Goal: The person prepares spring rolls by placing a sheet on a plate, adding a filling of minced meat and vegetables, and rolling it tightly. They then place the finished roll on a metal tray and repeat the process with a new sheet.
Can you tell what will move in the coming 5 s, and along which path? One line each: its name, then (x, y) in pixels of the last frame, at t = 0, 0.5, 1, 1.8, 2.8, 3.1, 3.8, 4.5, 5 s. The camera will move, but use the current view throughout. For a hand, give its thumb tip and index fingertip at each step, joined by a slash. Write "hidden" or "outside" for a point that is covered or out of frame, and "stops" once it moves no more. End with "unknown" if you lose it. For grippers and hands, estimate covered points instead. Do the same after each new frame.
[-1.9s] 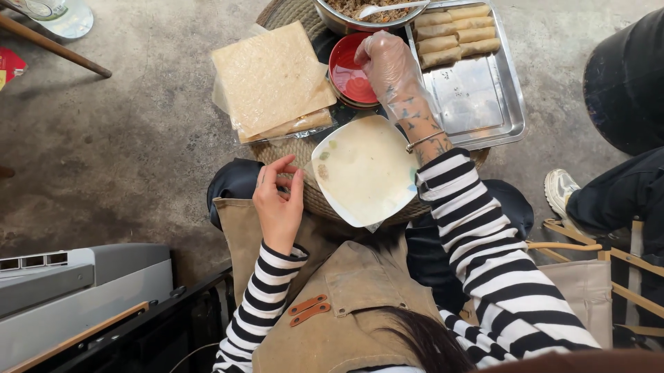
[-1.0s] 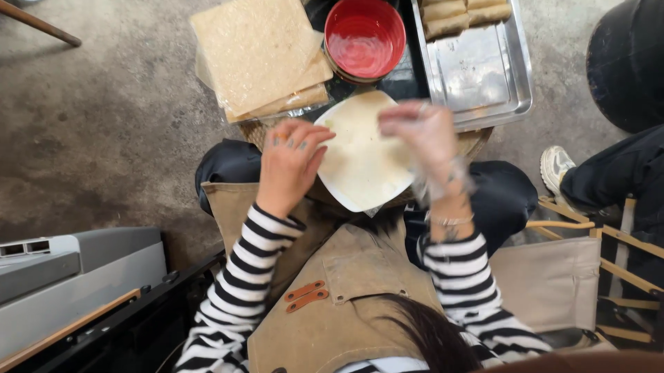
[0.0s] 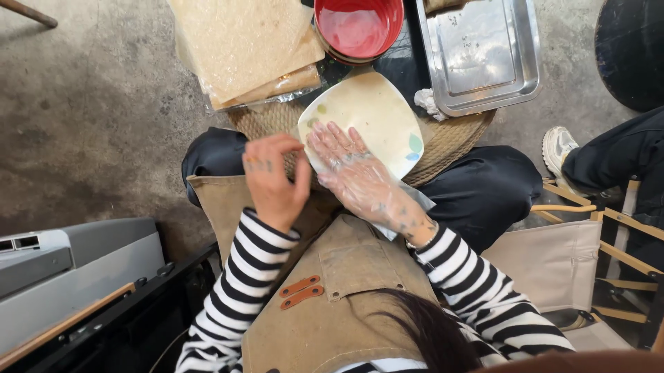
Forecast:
thin rice paper sheet: (363, 130) (362, 130) (363, 135) (361, 137) (358, 144) stops
left hand: (299, 151)/(299, 144) (316, 160)/(310, 140) (320, 150)/(314, 140) (357, 151)/(355, 110) outside outside outside outside outside
right hand: (318, 180)/(309, 139) (333, 135)/(330, 96) (358, 221)/(347, 187) (383, 198)/(390, 169) outside outside outside outside outside

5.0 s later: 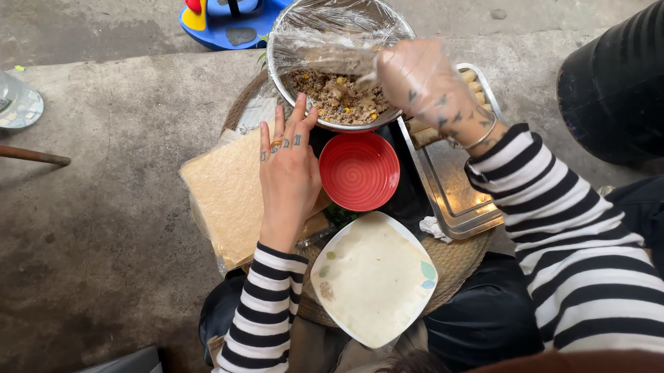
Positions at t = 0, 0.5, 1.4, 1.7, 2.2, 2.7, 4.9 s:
white plastic spoon: (366, 79) (350, 82) (323, 88) (328, 87) (337, 110) (353, 90) (391, 285)
portion of minced meat filling: hidden hidden hidden hidden hidden (339, 89) (379, 291)
right hand: (394, 80)/(389, 93) (377, 110)/(387, 94) (348, 83)/(345, 92) (348, 82)/(339, 94) (346, 109)/(344, 109) (357, 90)/(358, 95) (402, 288)/(398, 284)

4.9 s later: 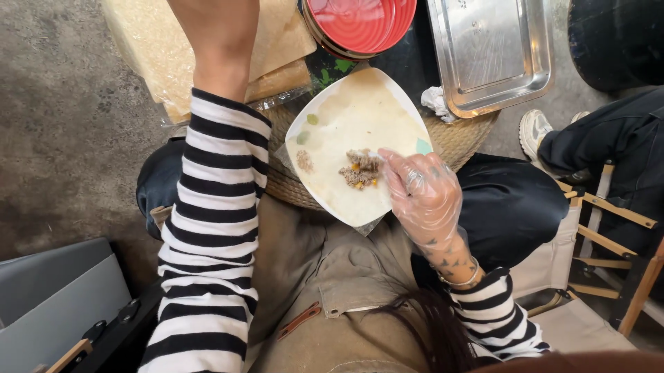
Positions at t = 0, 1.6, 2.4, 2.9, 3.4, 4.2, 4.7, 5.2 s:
white plastic spoon: (376, 161) (396, 170) (418, 153) hidden hidden hidden hidden hidden
portion of minced meat filling: (360, 170) (366, 173) (365, 177) (365, 177) (365, 177) (371, 180) (372, 183) (364, 177)
right hand: (388, 164)/(384, 159) (403, 179)/(403, 170) (434, 166)/(427, 153) outside unknown

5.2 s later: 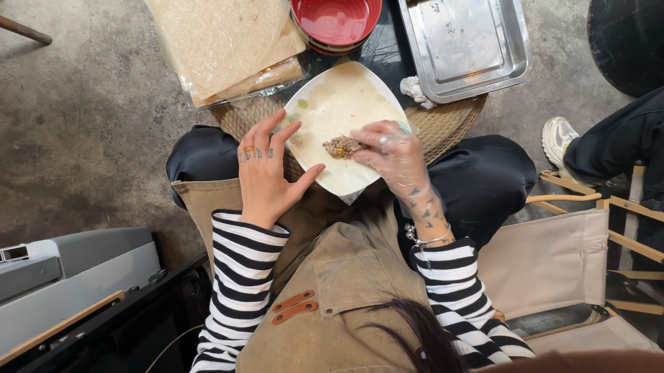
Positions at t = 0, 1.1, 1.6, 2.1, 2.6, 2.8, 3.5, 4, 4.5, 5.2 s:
right hand: (350, 155)/(355, 134) (326, 163)/(337, 131) (327, 151)/(328, 139) (363, 154)/(369, 134) (364, 146)/(371, 144) (363, 138)/(370, 133) (345, 155)/(356, 133) (336, 158)/(341, 129) (342, 156)/(347, 128) (348, 146)/(355, 135)

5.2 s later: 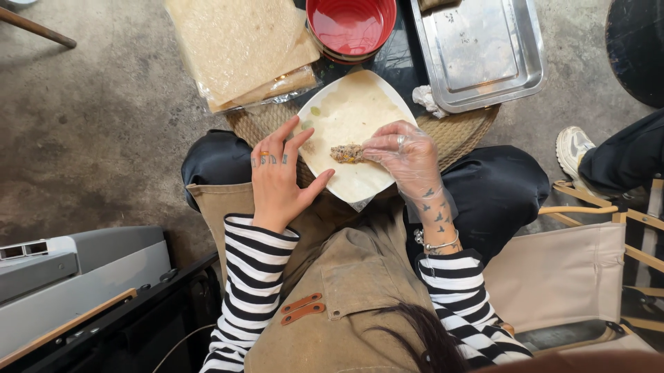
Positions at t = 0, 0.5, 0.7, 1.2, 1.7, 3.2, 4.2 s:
left hand: (335, 168)/(311, 130) (336, 174)/(306, 137) (331, 179)/(297, 127) (317, 164)/(288, 124) (285, 149)/(273, 123) (341, 138)/(316, 101) (344, 168)/(341, 122)
right hand: (358, 154)/(366, 143) (335, 171)/(332, 144) (330, 156)/(327, 146) (326, 148)/(326, 138) (353, 154)/(351, 136) (346, 133)/(346, 133) (367, 133)/(375, 139)

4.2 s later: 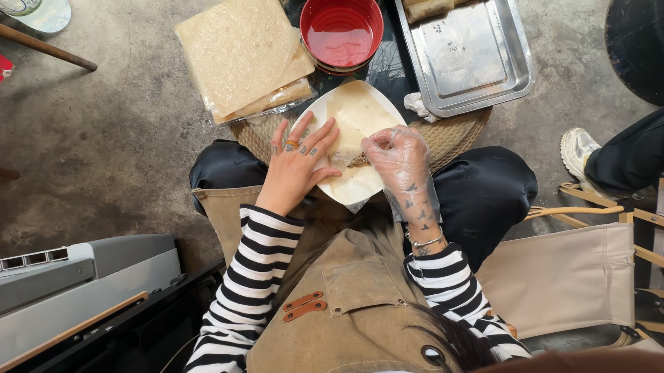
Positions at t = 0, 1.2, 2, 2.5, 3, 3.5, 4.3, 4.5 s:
left hand: (342, 174)/(338, 131) (350, 165)/(356, 147) (349, 164)/(354, 148) (350, 165)/(344, 138) (351, 168)/(337, 133) (340, 151)/(341, 139) (340, 160)/(344, 159) (342, 164)/(341, 160)
right hand: (363, 140)/(371, 146) (417, 132)/(424, 128) (354, 137)/(359, 137) (347, 143)/(350, 141) (338, 149)/(342, 145) (342, 147)/(346, 147) (376, 176)/(375, 182) (373, 176)/(374, 183)

